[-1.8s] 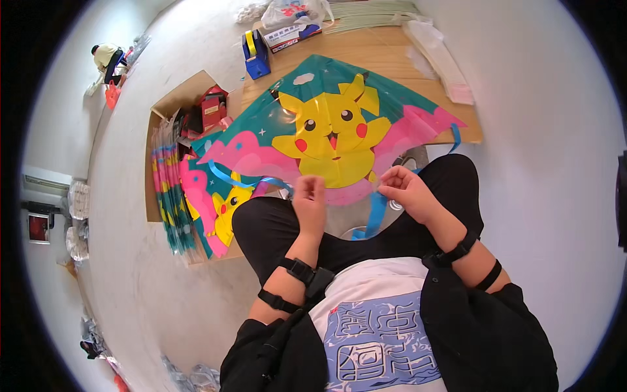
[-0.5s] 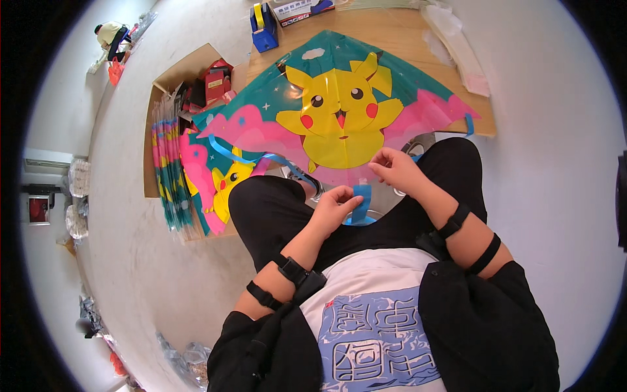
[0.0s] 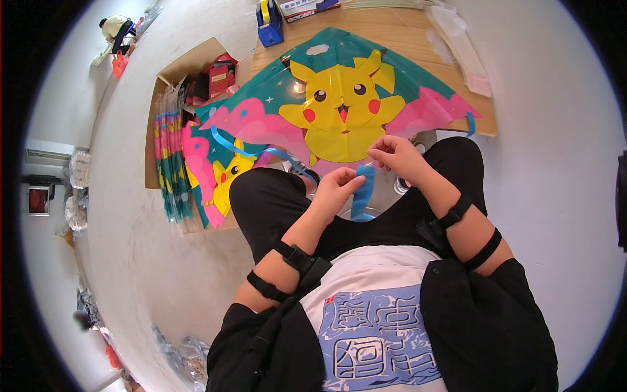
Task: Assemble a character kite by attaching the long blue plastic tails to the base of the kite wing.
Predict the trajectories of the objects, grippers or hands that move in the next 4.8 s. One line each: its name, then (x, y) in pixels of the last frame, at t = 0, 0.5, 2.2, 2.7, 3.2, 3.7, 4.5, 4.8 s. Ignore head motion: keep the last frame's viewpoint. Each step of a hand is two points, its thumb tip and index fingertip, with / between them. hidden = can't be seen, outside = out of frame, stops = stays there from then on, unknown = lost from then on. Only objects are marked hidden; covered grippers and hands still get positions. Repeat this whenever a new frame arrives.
Pikachu kite: (342, 106) (342, 106) (339, 92) stops
blue plastic tail strip: (362, 194) (352, 198) (366, 199) (363, 197) (347, 195) (351, 190) (347, 187) (348, 186)
piece of clear tape: (369, 164) (356, 168) (375, 176) (371, 174) (354, 163) (349, 157) (349, 152) (350, 150)
left hand: (363, 179)/(362, 178) (352, 191)/(345, 183) (319, 129)/(318, 129) (334, 161)/(342, 172) (352, 176)/(349, 170) (353, 172)/(343, 164) (351, 166)/(340, 162) (351, 164)/(339, 163)
right hand: (370, 153)/(371, 153) (361, 164)/(360, 160) (379, 173)/(376, 172) (377, 173)/(375, 171) (360, 158)/(358, 155) (351, 150)/(348, 147) (354, 146)/(352, 142) (356, 145)/(356, 142)

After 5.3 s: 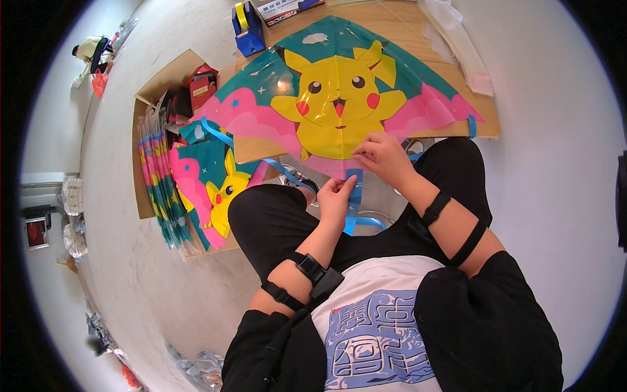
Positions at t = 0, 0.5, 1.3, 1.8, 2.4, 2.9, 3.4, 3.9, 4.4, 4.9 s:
blue plastic tail strip: (354, 201) (354, 199) (353, 199) (355, 199) (355, 198) (356, 197) (358, 199) (364, 203) (365, 192) (365, 192)
left hand: (354, 177)/(351, 181) (352, 178)/(352, 182) (353, 175)/(353, 181) (354, 176)/(356, 181) (354, 175)/(355, 178) (350, 169)/(351, 173) (349, 163)/(349, 166) (355, 161)/(352, 161) (324, 165)/(329, 168) (316, 166)/(319, 166)
right hand: (360, 158)/(361, 155) (358, 158)/(359, 155) (361, 164)/(355, 150) (376, 164)/(361, 150) (377, 171)/(360, 163) (373, 167)/(367, 162) (384, 172)/(383, 171) (394, 181)/(391, 180) (403, 146)/(395, 148) (405, 136)/(405, 143)

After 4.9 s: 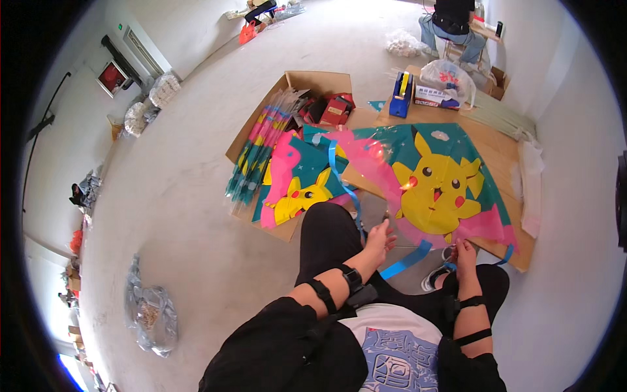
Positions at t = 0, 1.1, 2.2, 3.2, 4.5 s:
blue plastic tail strip: hidden hidden hidden (325, 153) (346, 77)
left hand: (388, 220)/(388, 224) (294, 181)/(294, 182) (326, 156)/(326, 155) (324, 151)/(321, 145) (341, 74)/(337, 73)

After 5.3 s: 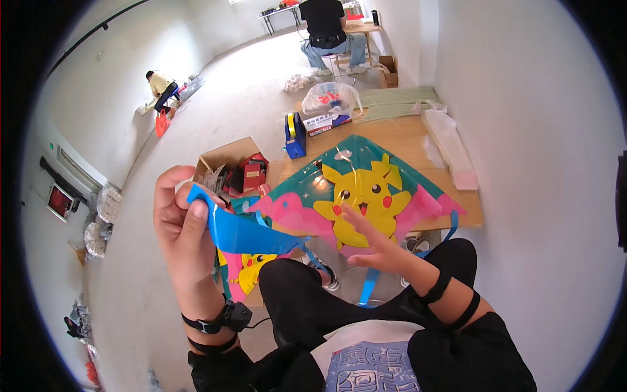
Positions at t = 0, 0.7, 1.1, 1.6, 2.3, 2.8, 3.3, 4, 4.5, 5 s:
blue plastic tail strip: (243, 233) (313, 217) (386, 237) (401, 244) (381, 245) (371, 273) (371, 281) (372, 285) (373, 281) (397, 264)
left hand: (202, 197)/(189, 161) (265, 168)/(248, 146) (366, 276)/(377, 257) (379, 284)/(381, 281) (353, 258)/(344, 263) (374, 286)/(359, 283) (380, 282)/(378, 277) (368, 274)/(378, 278) (370, 268)/(372, 277) (329, 260)/(317, 262)
right hand: (347, 265)/(347, 208) (341, 282)/(337, 281) (394, 208)/(385, 206) (435, 193)/(425, 191) (418, 252)/(407, 254) (377, 284)/(366, 262) (380, 290)/(370, 260) (374, 292)/(368, 272) (386, 264)/(387, 261) (462, 217)/(461, 217)

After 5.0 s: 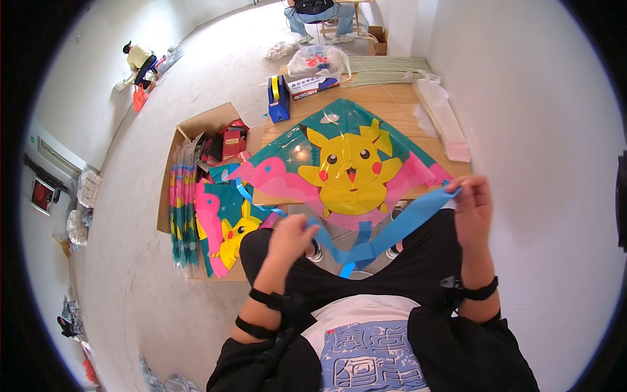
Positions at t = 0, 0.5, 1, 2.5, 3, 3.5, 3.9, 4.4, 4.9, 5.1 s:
blue plastic tail strip: (392, 233) (396, 242) (472, 220) (421, 213) (426, 211) (425, 211) (424, 211) (424, 206) (421, 197) (402, 209)
piece of clear tape: hidden hidden hidden hidden hidden hidden (268, 117) (281, 125) (312, 143) (332, 170)
left hand: (316, 229)/(303, 231) (371, 268)/(385, 229) (374, 275)/(391, 234) (280, 154)/(281, 152) (266, 107)/(262, 111) (262, 96)/(261, 102) (267, 120)/(267, 128) (267, 128)/(258, 132) (316, 152)/(310, 142) (334, 181)/(323, 165)
right hand: (463, 186)/(462, 185) (426, 230)/(431, 191) (563, 210)/(568, 160) (425, 208)/(428, 207) (431, 208)/(435, 207) (429, 206)/(434, 204) (428, 206)/(433, 205) (430, 201)/(434, 200) (426, 194)/(428, 194) (412, 203)/(411, 200)

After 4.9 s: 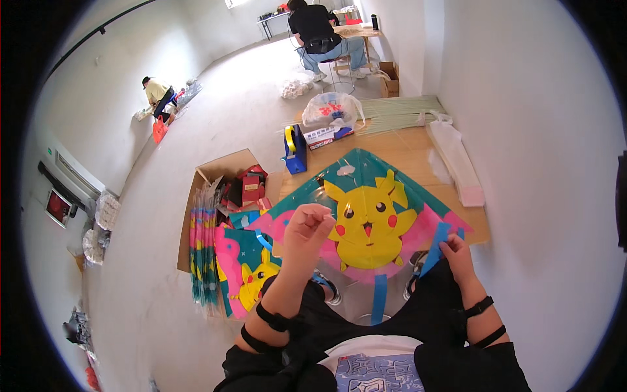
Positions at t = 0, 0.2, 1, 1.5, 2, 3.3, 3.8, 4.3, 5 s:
blue plastic tail strip: (435, 248) (414, 268) (398, 298) (392, 295) (387, 301) (392, 304) (393, 302) (395, 312) (396, 287)
piece of clear tape: (327, 212) (346, 243) (357, 265) (353, 267) (380, 273) (371, 294) (374, 283) (370, 281) (377, 295)
left hand: (331, 220)/(325, 210) (347, 253)/(337, 239) (347, 268)/(350, 263) (339, 267)/(347, 267) (371, 280)/(375, 276) (355, 294)/(357, 251) (350, 267)/(371, 254) (363, 286)/(370, 270) (366, 294)/(371, 290)
right hand: (440, 245)/(442, 244) (423, 262)/(423, 259) (404, 287)/(405, 287) (396, 289)/(397, 290) (390, 286)/(394, 275) (395, 308)/(398, 299) (394, 304)/(400, 297) (396, 319)/(397, 312) (398, 282)/(401, 280)

